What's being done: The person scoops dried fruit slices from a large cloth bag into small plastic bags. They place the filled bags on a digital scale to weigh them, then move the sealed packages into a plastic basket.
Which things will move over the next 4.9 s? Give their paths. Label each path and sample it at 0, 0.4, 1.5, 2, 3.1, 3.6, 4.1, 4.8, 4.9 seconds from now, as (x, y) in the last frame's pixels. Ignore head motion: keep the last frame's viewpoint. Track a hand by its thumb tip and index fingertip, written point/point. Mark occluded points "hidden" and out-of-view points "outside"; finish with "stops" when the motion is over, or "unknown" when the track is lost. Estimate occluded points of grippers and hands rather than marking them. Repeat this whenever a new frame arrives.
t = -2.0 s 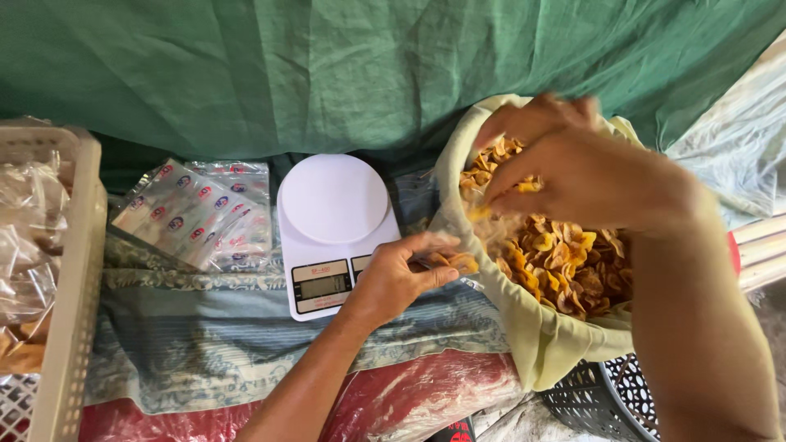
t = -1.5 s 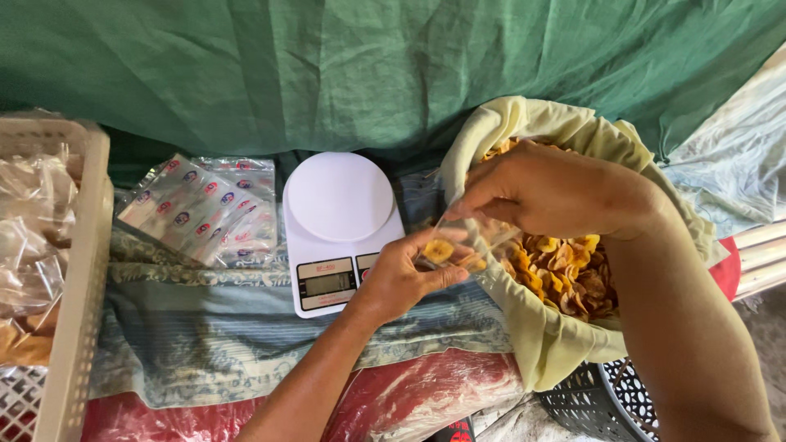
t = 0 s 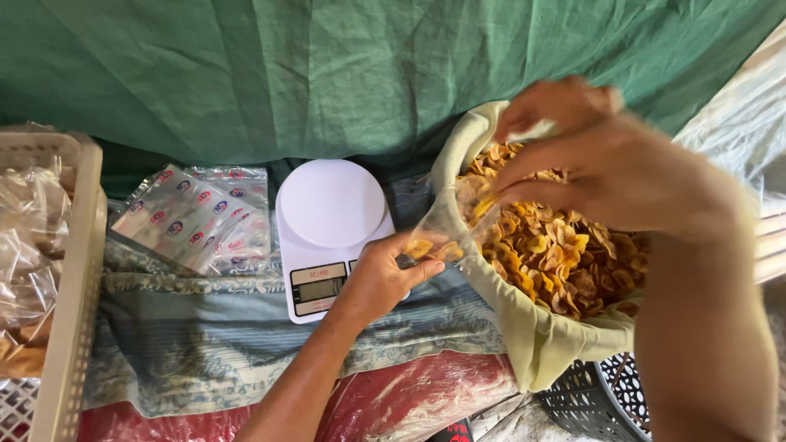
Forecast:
small clear plastic bag of fruit slices: (450, 228) (445, 232) (463, 230) (468, 232) (453, 242) (446, 243) (457, 223) stops
dried fruit slice: hidden hidden hidden hidden (464, 228) (433, 236) (448, 233) (441, 231) hidden
right hand: (516, 208)/(503, 194) (484, 223)/(472, 214) (524, 192)/(522, 189) (523, 197)/(530, 191) (477, 231)/(468, 218) (452, 243)/(428, 225) (512, 165)/(504, 150) (519, 199)/(516, 195) (534, 182)/(533, 181)

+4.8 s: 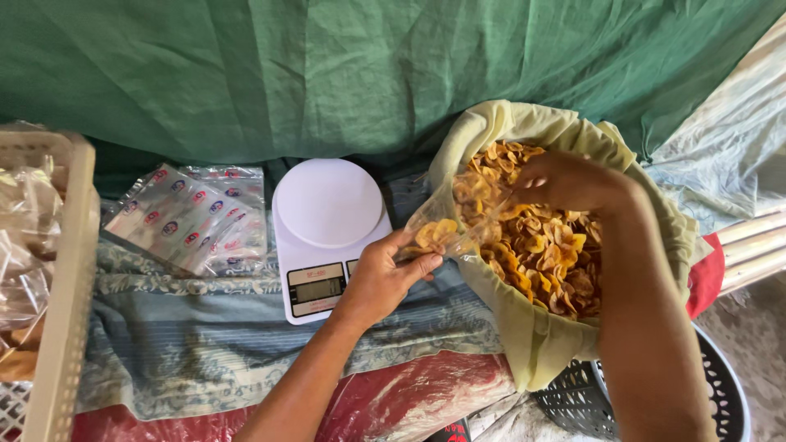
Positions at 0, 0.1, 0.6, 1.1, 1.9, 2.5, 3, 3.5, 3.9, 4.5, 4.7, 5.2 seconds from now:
small clear plastic bag of fruit slices: (452, 221) (450, 222) (448, 228) (442, 232) (446, 220) (445, 222) (444, 223) (451, 227) (436, 234) (439, 219) (435, 215) (432, 214)
dried fruit slice: hidden (524, 190) (448, 233) hidden hidden hidden hidden hidden hidden hidden hidden hidden
left hand: (437, 259)/(438, 239) (437, 259)/(438, 238) (436, 264)/(436, 244) (444, 266)/(441, 233) (438, 258)/(437, 232) (438, 258)/(438, 231) (439, 258)/(438, 232) (438, 263)/(435, 231) (437, 269)/(430, 235) (435, 254)/(430, 226) (433, 250)/(428, 224) (430, 251)/(423, 225)
right hand: (516, 198)/(513, 194) (531, 181)/(531, 181) (470, 220)/(464, 212) (474, 220)/(454, 209) (506, 191)/(505, 186) (488, 190)/(486, 183) (486, 203)/(474, 192) (537, 182)/(527, 163) (448, 219)/(416, 215) (477, 203)/(474, 198) (485, 208)/(482, 201) (475, 194)/(468, 165)

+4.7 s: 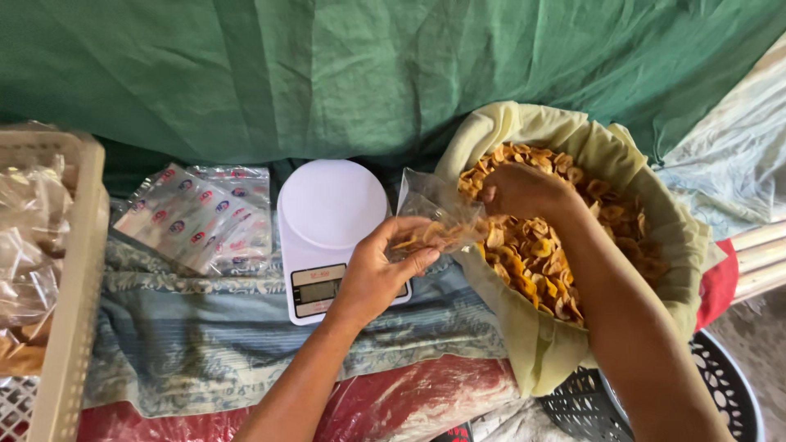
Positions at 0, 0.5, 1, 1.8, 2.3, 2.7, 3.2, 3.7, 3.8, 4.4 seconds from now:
small clear plastic bag of fruit slices: (437, 217) (434, 216) (435, 219) (435, 219) (440, 224) (448, 233) (445, 225) (452, 227) (457, 228) (444, 232)
dried fruit slice: hidden hidden hidden hidden hidden hidden hidden hidden (524, 147) (440, 213)
left hand: (435, 252)/(430, 226) (432, 253)/(426, 227) (434, 255)/(428, 230) (432, 255)/(427, 230) (432, 258)/(431, 229) (442, 268)/(436, 235) (439, 262)/(437, 236) (441, 261)/(439, 235) (443, 262)/(437, 234) (437, 261)/(444, 240)
right hand: (489, 210)/(487, 202) (479, 196)/(472, 167) (504, 193)/(515, 190) (485, 208)/(486, 196) (474, 226)/(469, 208) (456, 221)/(429, 197) (481, 174)/(488, 158) (519, 153)/(520, 150) (543, 142)/(544, 136) (459, 216)/(451, 203)

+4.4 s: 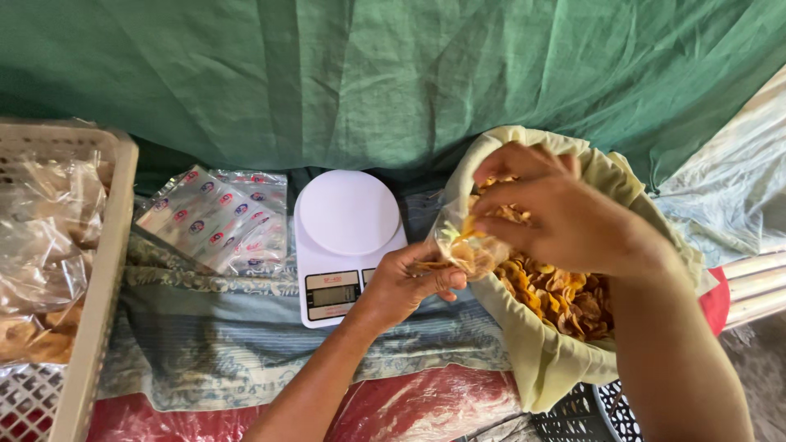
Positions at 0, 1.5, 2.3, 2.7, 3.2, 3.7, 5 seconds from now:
small clear plastic bag of fruit slices: (464, 247) (453, 239) (473, 260) (474, 256) (476, 256) (478, 256) (464, 255)
left hand: (456, 275)/(462, 255) (446, 259)/(436, 227) (470, 294)/(473, 271) (470, 286)/(470, 263) (471, 286)/(473, 259) (470, 285)/(472, 256) (470, 290)/(456, 255)
right hand: (485, 232)/(478, 220) (491, 234)/(501, 219) (492, 236)/(467, 216) (543, 255)/(533, 221) (572, 268)/(568, 244) (536, 245)/(535, 233) (474, 256)/(480, 252)

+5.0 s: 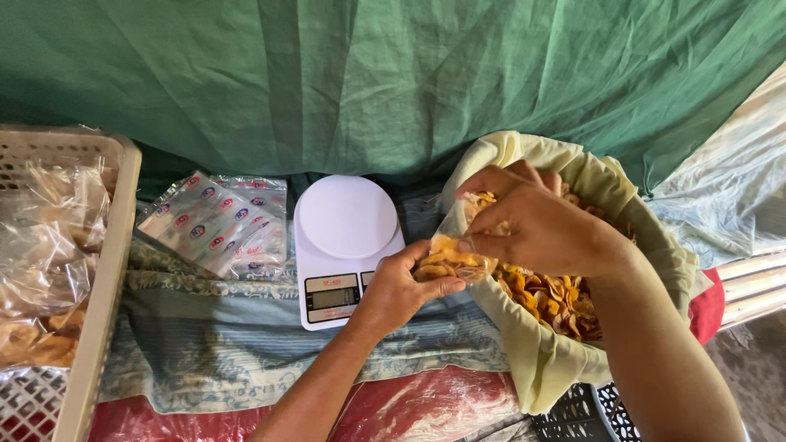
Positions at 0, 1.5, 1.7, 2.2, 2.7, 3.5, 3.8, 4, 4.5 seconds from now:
small clear plastic bag of fruit slices: (456, 252) (460, 245) (461, 249) (449, 250) (449, 247) (427, 233) (397, 198) (368, 161) (353, 221)
dried fruit slice: hidden (493, 223) (467, 240) hidden hidden hidden hidden hidden hidden
left hand: (462, 286)/(448, 253) (453, 278)/(452, 250) (455, 279)/(454, 258) (451, 280)/(451, 247) (455, 279)/(452, 246) (428, 255)/(425, 227) (296, 195)/(291, 176) (288, 193)/(281, 174) (303, 195)/(297, 180)
right hand: (464, 253)/(471, 248) (518, 227)/(514, 213) (480, 233)/(471, 228) (512, 194)/(509, 181) (531, 217)/(530, 211) (475, 238)/(461, 229) (422, 194)/(426, 184) (400, 182)/(399, 179) (394, 256)/(365, 231)

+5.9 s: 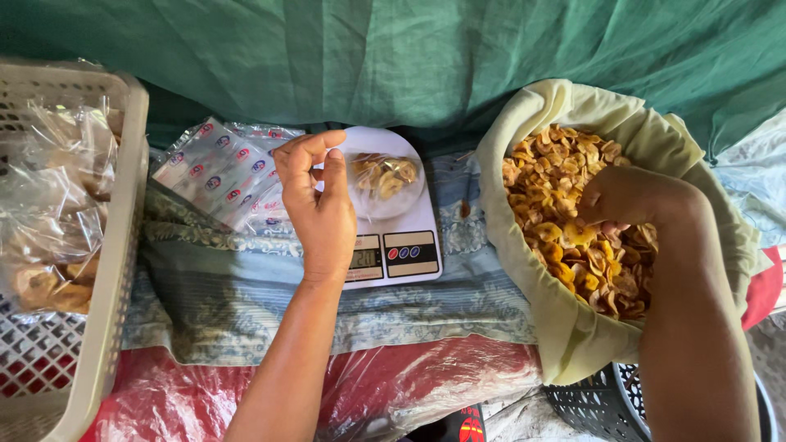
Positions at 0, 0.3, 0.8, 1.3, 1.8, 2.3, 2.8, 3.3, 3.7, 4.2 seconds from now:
dried fruit slice: (580, 231) (535, 196) (459, 202) (386, 208) stops
dried fruit slice: hidden hidden hidden hidden hidden (545, 179) (395, 232) hidden hidden hidden
right hand: (579, 215)/(588, 223) (550, 201)/(549, 185) (398, 224)/(394, 207) (547, 197)/(537, 181) (533, 219)/(537, 207) (556, 188)/(556, 168) (403, 230)/(406, 216) (380, 216)/(374, 192) (481, 164)/(469, 145) (526, 127)/(529, 118)

